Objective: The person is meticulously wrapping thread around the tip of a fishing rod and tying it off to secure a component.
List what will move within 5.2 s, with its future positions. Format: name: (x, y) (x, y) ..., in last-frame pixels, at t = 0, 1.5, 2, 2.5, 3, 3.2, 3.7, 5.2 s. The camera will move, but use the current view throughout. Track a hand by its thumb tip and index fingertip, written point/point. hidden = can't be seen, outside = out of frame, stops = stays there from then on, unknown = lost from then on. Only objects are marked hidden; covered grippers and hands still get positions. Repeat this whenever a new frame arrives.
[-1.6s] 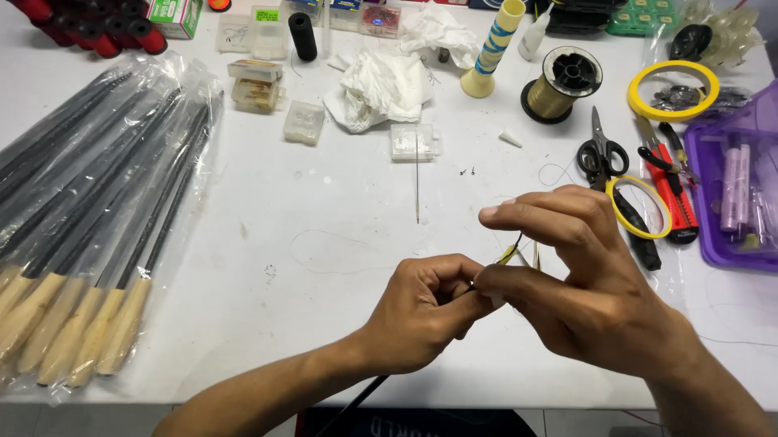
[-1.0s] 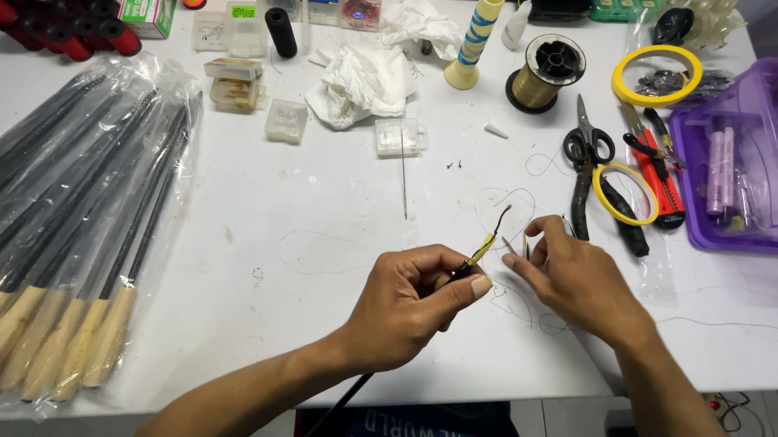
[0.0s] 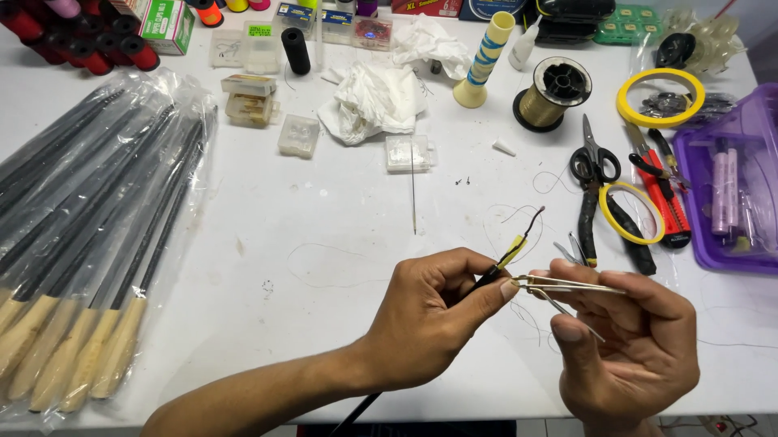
black fishing rod with yellow-taped tip: (485, 279) (481, 278) (479, 278) (479, 277) (479, 276) (480, 277) (482, 272) (470, 262)
gold nail clipper: (562, 293) (537, 298) (534, 298) (532, 297) (529, 297) (530, 298) (555, 295) (560, 276)
left hand: (512, 285)/(515, 292) (503, 277)/(511, 285) (502, 276)/(510, 281) (499, 276)/(508, 281) (501, 274)/(510, 279) (502, 275)/(511, 280) (508, 274)/(505, 289) (498, 268)/(493, 284)
right hand: (562, 317)/(614, 279) (515, 320)/(588, 306) (512, 324)/(582, 303) (515, 326)/(579, 304) (520, 329)/(577, 307) (521, 327)/(571, 304) (550, 320)/(616, 306) unknown

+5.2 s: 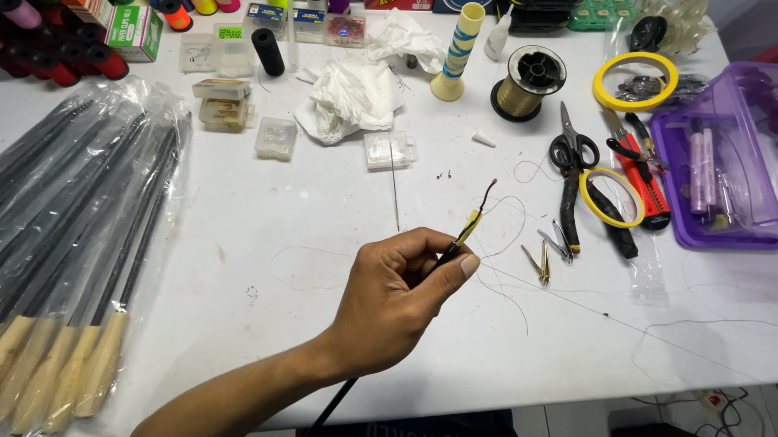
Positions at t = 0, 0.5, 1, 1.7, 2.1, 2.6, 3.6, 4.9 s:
black fishing rod with yellow-taped tip: (445, 257) (446, 254) (452, 260) (449, 280) (444, 284) (457, 286) (439, 304) (428, 284)
thin dark wrapping thread: hidden hidden (555, 348) (499, 292) (494, 290) (496, 293) (493, 295) (485, 336)
left hand: (472, 261)/(469, 277) (471, 259)/(467, 272) (480, 268)/(479, 274) (487, 288)/(478, 281) (465, 295)/(428, 294) (450, 288)/(468, 303) (457, 309)/(448, 280) (430, 294)/(433, 267)

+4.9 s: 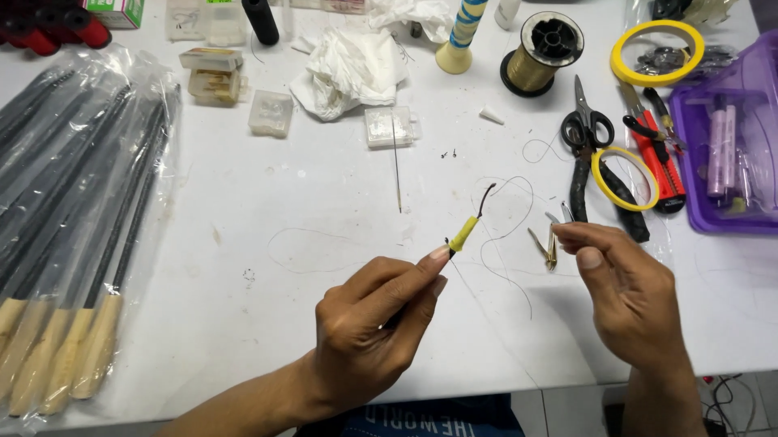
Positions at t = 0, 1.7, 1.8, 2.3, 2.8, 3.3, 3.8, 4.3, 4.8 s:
black fishing rod with yellow-taped tip: (432, 269) (411, 267) (412, 267) (412, 270) (417, 269) (424, 308) (449, 290) (442, 288) (437, 284)
thin dark wrapping thread: (496, 329) (488, 323) (489, 324) (482, 329) (477, 321) (479, 318) (459, 306) (470, 333) (477, 337)
left hand: (434, 280)/(438, 252) (415, 277)/(417, 248) (416, 278)/(418, 249) (415, 278)/(417, 249) (424, 276)/(428, 247) (446, 320)/(453, 266) (441, 306)/(452, 275) (433, 301)/(447, 269) (429, 301)/(442, 264)

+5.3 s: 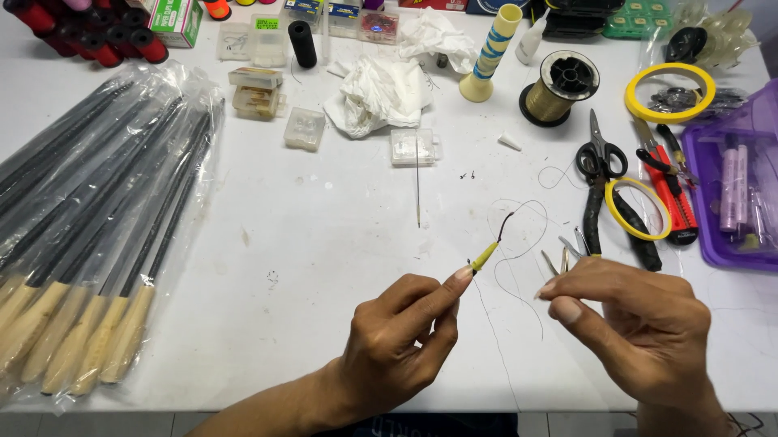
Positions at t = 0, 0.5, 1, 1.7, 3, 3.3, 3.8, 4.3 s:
black fishing rod with yellow-taped tip: (456, 295) (451, 291) (460, 301) (446, 304) (446, 307) (446, 307) (444, 298) (439, 292)
thin dark wrapping thread: (494, 334) (489, 326) (491, 328) (482, 328) (479, 329) (476, 330) (475, 333) (473, 302)
right hand: (561, 302)/(557, 298) (539, 272)/(531, 266) (486, 267)/(480, 268) (477, 303)/(474, 307) (461, 233)/(468, 244) (462, 220)/(468, 231) (496, 277)/(508, 275) (492, 319)/(479, 325)

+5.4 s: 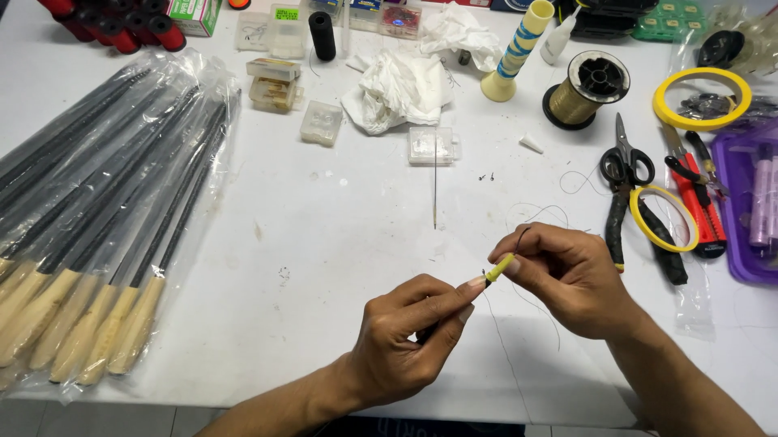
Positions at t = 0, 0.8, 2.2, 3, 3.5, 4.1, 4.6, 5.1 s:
black fishing rod with yellow-taped tip: (466, 302) (449, 313) (462, 307) (461, 306) (458, 302) stops
thin dark wrapping thread: (501, 336) (511, 353) (494, 342) (496, 345) (500, 354) (489, 298) (499, 299) (495, 297)
left hand: (465, 304)/(480, 281) (495, 350)/(474, 282) (447, 302)/(472, 283) (447, 303)/(469, 284) (451, 306)/(470, 280) stops
right hand: (507, 261)/(514, 274) (495, 305)/(488, 313) (481, 259)/(499, 263) (481, 243)/(513, 258) (489, 320)/(482, 299) (517, 314)/(497, 313) (529, 314)/(510, 315) (523, 311)/(506, 313)

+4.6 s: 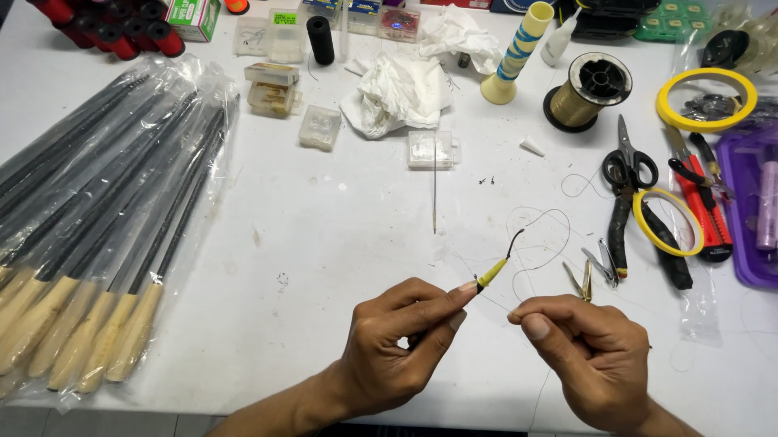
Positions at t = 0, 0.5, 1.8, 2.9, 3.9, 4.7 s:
black fishing rod with yellow-taped tip: (457, 310) (457, 309) (480, 310) (479, 313) (476, 310) (479, 316)
left hand: (457, 313)/(470, 286) (456, 313)/(468, 284) (470, 322)/(476, 337) (477, 329)/(481, 329) (475, 328)/(471, 323) (477, 331)/(486, 323)
right hand: (531, 321)/(512, 322) (526, 318)/(508, 320) (521, 323)/(498, 291) (517, 322)/(497, 282) stops

